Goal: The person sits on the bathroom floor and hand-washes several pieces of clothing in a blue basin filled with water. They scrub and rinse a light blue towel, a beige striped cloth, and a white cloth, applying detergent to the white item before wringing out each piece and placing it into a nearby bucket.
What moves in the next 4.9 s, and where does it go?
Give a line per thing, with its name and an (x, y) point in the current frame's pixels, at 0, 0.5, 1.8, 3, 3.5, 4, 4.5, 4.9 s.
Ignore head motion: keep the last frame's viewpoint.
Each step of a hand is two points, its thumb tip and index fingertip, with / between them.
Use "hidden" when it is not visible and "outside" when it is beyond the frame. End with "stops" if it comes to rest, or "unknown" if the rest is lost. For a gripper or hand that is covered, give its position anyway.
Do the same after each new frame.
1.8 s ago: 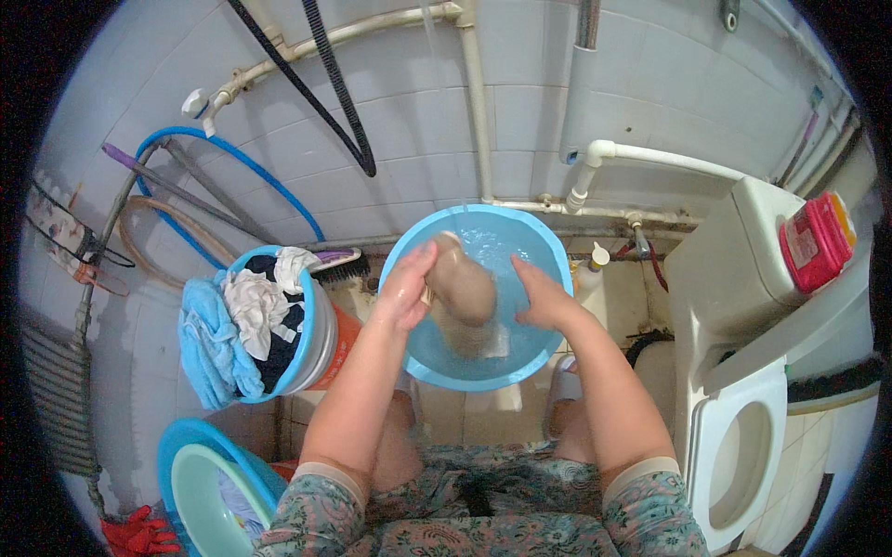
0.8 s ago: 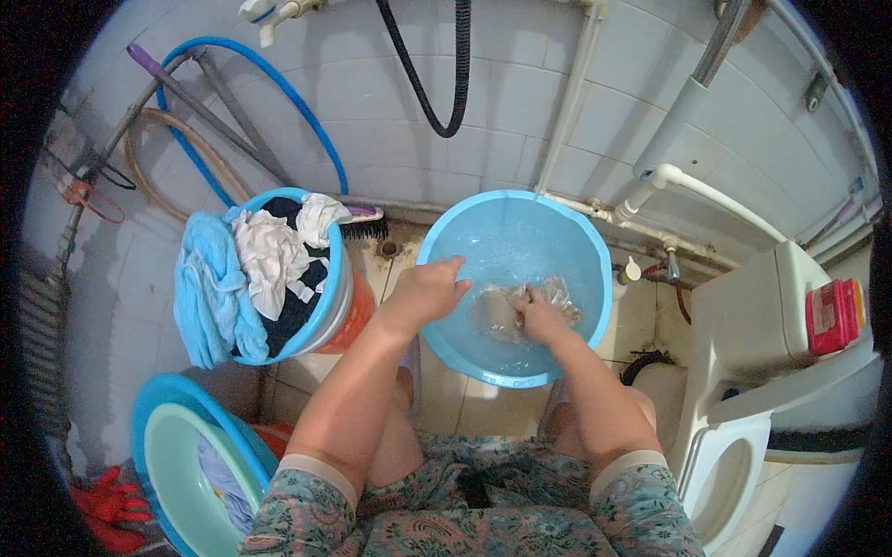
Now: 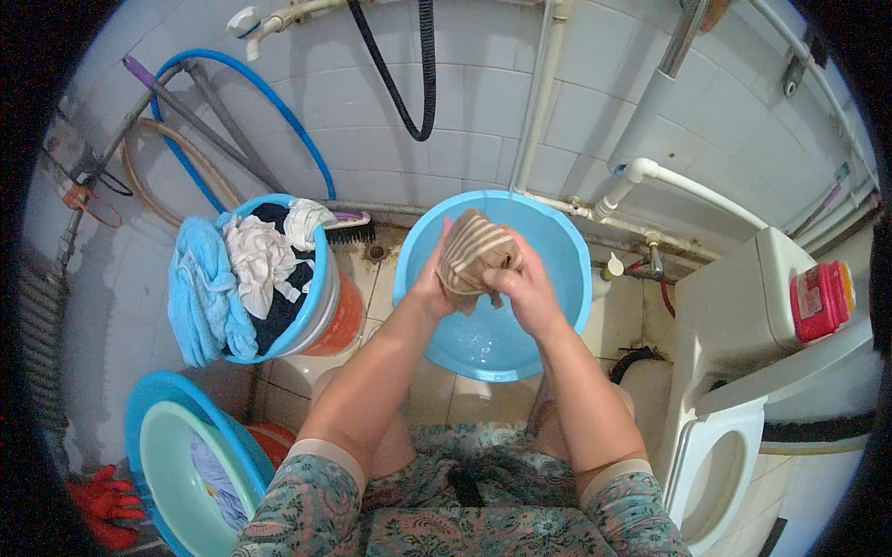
beige striped garment: (474, 256) (489, 257) (473, 282) (519, 255) (524, 272) (515, 280) (510, 294) (318, 264)
left hand: (452, 224)/(489, 233) (473, 252)/(487, 249) (475, 239)/(505, 250) (471, 229)/(504, 229) (486, 233)/(524, 253) (521, 262)/(522, 252) (514, 277)/(515, 270) (237, 245)/(253, 236)
right hand: (486, 271)/(485, 244) (484, 251)/(502, 245) (487, 320)/(474, 301) (559, 231)/(548, 222) (547, 243)/(544, 219) (517, 255)/(502, 252) (512, 269)/(498, 272) (487, 248)/(468, 246)

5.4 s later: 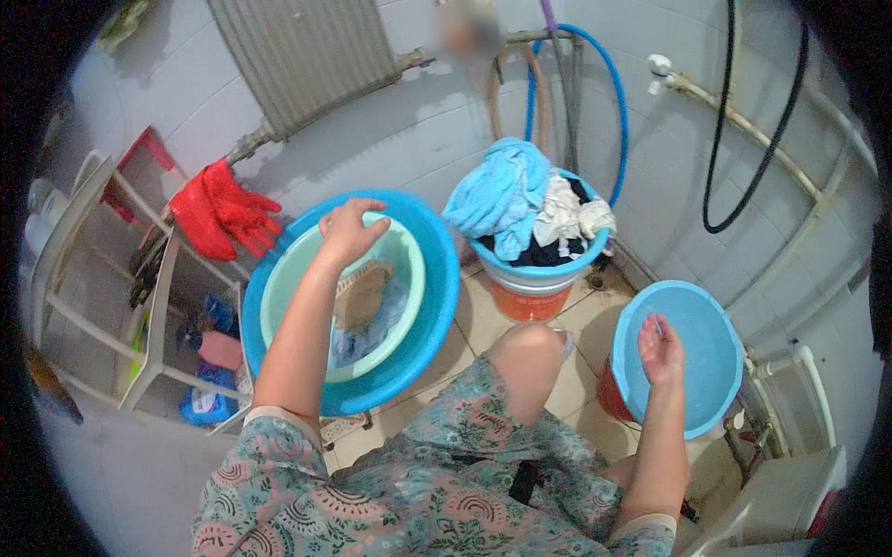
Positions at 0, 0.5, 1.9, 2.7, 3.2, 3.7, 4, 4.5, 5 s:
white underwear: (596, 219) (597, 213) (649, 366) (652, 367) (694, 353) (673, 360) (662, 370) (678, 343) (668, 364)
left hand: (391, 220)/(384, 204) (590, 231)/(589, 214) (672, 345)/(667, 343) (641, 354)/(638, 355) (692, 334)/(704, 357) (663, 327)/(661, 331) (660, 338)/(649, 341) (675, 320)/(681, 342) (664, 323)/(671, 331)
right hand: (664, 321)/(657, 315) (689, 339)/(684, 334) (726, 376)/(723, 371) (647, 401)/(651, 400) (658, 352)/(662, 358) (702, 376)/(708, 378) (651, 413)/(656, 408) (654, 346)/(654, 354) (703, 369)/(706, 375)

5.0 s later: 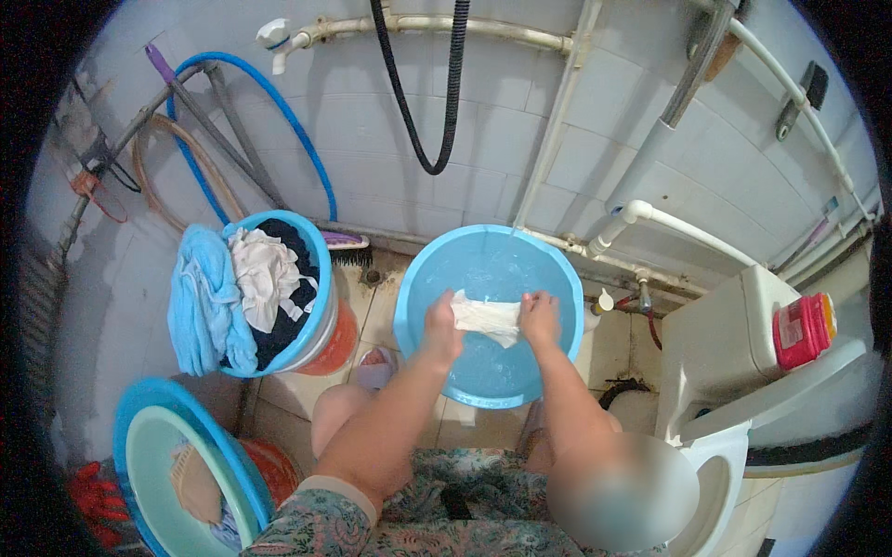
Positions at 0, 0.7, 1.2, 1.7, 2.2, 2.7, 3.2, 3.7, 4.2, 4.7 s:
white underwear: (486, 317) (470, 316) (489, 318) (474, 309) (476, 316) (499, 298) (498, 290) (518, 305) (545, 314) (519, 304)
left hand: (449, 290)/(464, 288) (464, 284)/(483, 296) (473, 288)/(495, 290) (468, 294)/(457, 287) (461, 295)/(468, 303) (442, 268)/(468, 268) (369, 246)/(386, 235) (446, 266)/(455, 261) (502, 307)/(498, 273) (481, 267)/(498, 276)
right hand: (527, 295)/(534, 294) (447, 354)/(460, 350) (512, 281)/(516, 296) (494, 347)/(498, 320) (490, 300)/(478, 301) (562, 278)/(545, 277) (620, 285)/(598, 281) (606, 271)/(589, 260) (592, 297)/(553, 269) (576, 284)/(562, 275)

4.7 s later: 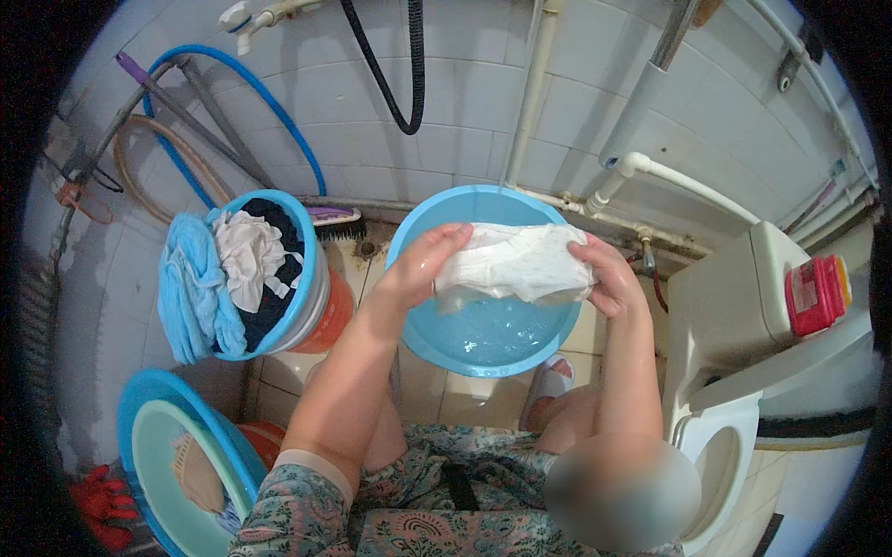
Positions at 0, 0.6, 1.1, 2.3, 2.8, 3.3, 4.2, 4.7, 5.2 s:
white underwear: (513, 265) (480, 264) (481, 259) (567, 265) (519, 287) (510, 288) (509, 277) (521, 299) (465, 279)
left hand: (469, 227)/(489, 236) (470, 232)/(495, 231) (457, 227)/(481, 226) (449, 254)/(451, 235) (496, 257)/(502, 258) (489, 282)/(488, 253) (457, 225)/(468, 230) (511, 273)/(521, 263) (450, 222)/(467, 232)
right hand: (574, 242)/(559, 233) (495, 263)/(506, 259) (507, 255)/(511, 256) (608, 234)/(603, 216) (569, 270)/(548, 226) (530, 260)/(527, 252) (564, 246)/(564, 244) (530, 287)/(521, 266) (500, 307)/(502, 297)

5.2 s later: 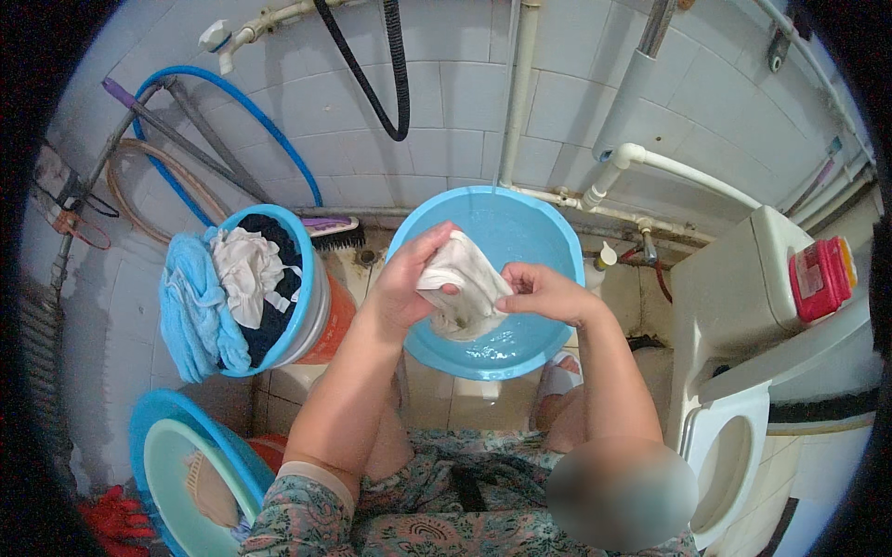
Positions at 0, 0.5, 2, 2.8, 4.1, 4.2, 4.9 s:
white underwear: (463, 284) (516, 259) (443, 269) (488, 261) (485, 320) (475, 309) (489, 257)
left hand: (444, 228)/(462, 237) (507, 305)/(508, 284) (416, 217)/(448, 217) (437, 216)/(449, 212) (478, 285)/(472, 280) (471, 272)/(471, 269) (485, 215)/(497, 211)
right hand: (500, 310)/(502, 299) (532, 236)/(534, 231) (472, 280)/(466, 265) (556, 224)/(535, 225) (500, 294)/(504, 292) (497, 273)/(502, 271) unknown

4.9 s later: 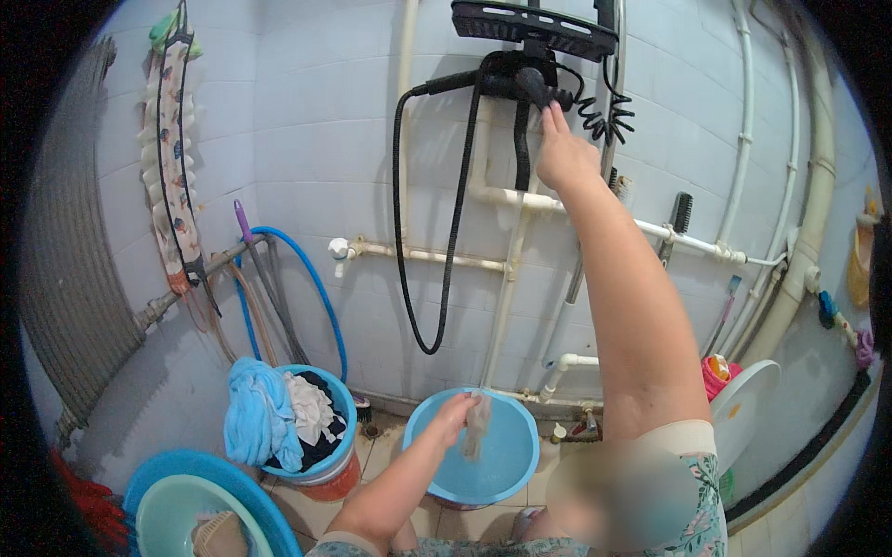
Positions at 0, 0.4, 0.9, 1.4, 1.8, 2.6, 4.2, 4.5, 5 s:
white underwear: (477, 422) (470, 439) (462, 440) (474, 432) (479, 432) (486, 451) (470, 437) (466, 433) (459, 427)
left hand: (476, 398)/(482, 397) (472, 410)/(477, 413) (449, 404)/(454, 406) (451, 398)/(457, 402) (455, 397)/(461, 400) (483, 425)/(497, 434) (463, 424)/(467, 423) (457, 410)/(470, 409) (484, 421)/(486, 409)
right hand: (558, 157)/(552, 108) (489, 364)/(494, 343) (480, 437)/(477, 444) (499, 412)/(497, 418) (499, 421)/(499, 422) (498, 421)/(502, 419) (475, 445)/(474, 436) (466, 468)/(460, 457) (531, 429)/(529, 418)

